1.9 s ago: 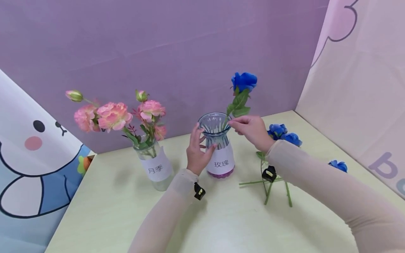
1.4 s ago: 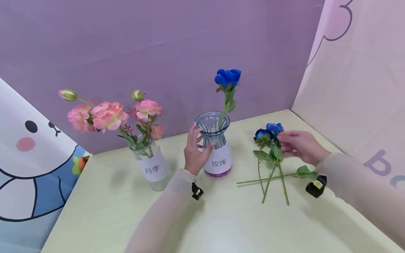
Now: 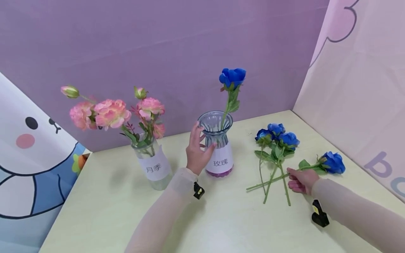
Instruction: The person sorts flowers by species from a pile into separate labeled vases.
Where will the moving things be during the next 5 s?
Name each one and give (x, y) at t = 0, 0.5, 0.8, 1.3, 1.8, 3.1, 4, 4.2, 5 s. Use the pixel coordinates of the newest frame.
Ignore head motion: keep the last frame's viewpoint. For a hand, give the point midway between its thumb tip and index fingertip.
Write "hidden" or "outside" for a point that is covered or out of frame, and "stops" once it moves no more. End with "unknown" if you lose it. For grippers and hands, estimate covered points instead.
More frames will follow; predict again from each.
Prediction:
blue rose: (333, 163) (331, 155) (330, 151) (327, 153) (333, 152) (365, 142) (369, 101) (361, 92) (298, 56)
right hand: (288, 174) (287, 170) (286, 162) (276, 155) (273, 149) (295, 121) (283, 95) (272, 94) (241, 96)

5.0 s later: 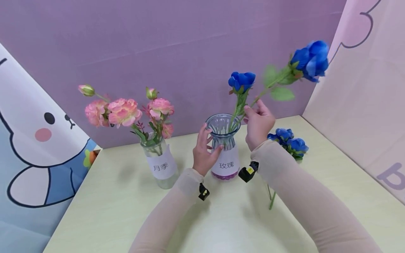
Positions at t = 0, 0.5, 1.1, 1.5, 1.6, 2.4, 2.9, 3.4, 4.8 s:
blue rose: (310, 61) (278, 58) (272, 71) (266, 78) (269, 85) (261, 95) (248, 98) stops
right hand: (250, 100) (237, 104) (237, 108) (238, 110) (238, 111) (236, 118) (243, 123) (293, 134) (284, 172)

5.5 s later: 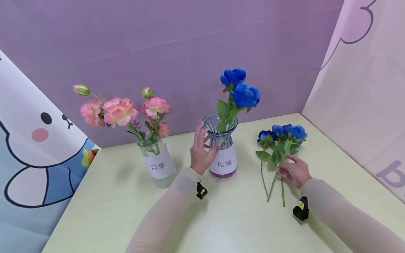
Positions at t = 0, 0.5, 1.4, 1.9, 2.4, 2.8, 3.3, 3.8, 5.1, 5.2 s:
blue rose: (297, 134) (310, 131) (312, 149) (331, 139) (338, 127) (346, 114) (351, 94) (329, 51) (260, 67) (262, 68)
right hand: (283, 160) (286, 154) (274, 156) (285, 140) (289, 124) (292, 112) (290, 101) (267, 91) (231, 107) (232, 107)

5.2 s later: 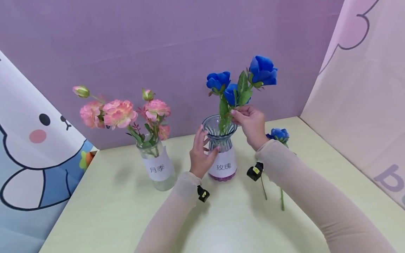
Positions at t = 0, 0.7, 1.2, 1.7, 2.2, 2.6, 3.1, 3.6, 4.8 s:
blue rose: (263, 72) (247, 74) (244, 93) (242, 112) (236, 120) stops
dark blue rose: (269, 137) (269, 137) (269, 137) (269, 137) (269, 137) (269, 137) (269, 137) (269, 137) (255, 142)
right hand: (232, 111) (232, 112) (229, 125) (235, 128) (269, 135) (289, 151) (275, 167) (268, 176) (251, 179)

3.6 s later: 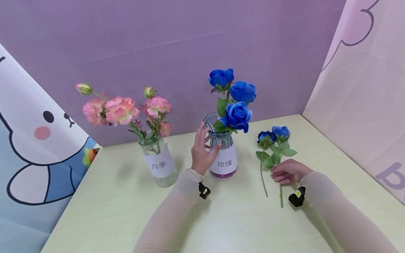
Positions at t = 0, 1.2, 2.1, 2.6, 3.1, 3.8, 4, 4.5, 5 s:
dark blue rose: (266, 138) (255, 138) (258, 119) (313, 131) (332, 118) (350, 85) (344, 86) (316, 61) (250, 47)
right hand: (269, 173) (252, 175) (244, 155) (258, 147) (265, 134) (267, 112) (262, 110) (246, 105) (235, 106)

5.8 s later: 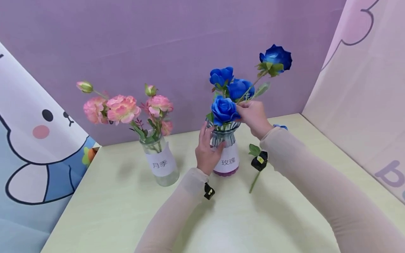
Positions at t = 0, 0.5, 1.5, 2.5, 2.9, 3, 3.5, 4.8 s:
dark blue rose: (276, 59) (280, 65) (249, 87) (249, 93) stops
blue rose: (280, 127) (280, 127) (280, 127) (280, 127) (280, 127) (280, 127) (275, 131) (309, 136)
right hand: (231, 106) (236, 104) (227, 115) (278, 151) (270, 159) (267, 161) (260, 166) (269, 151)

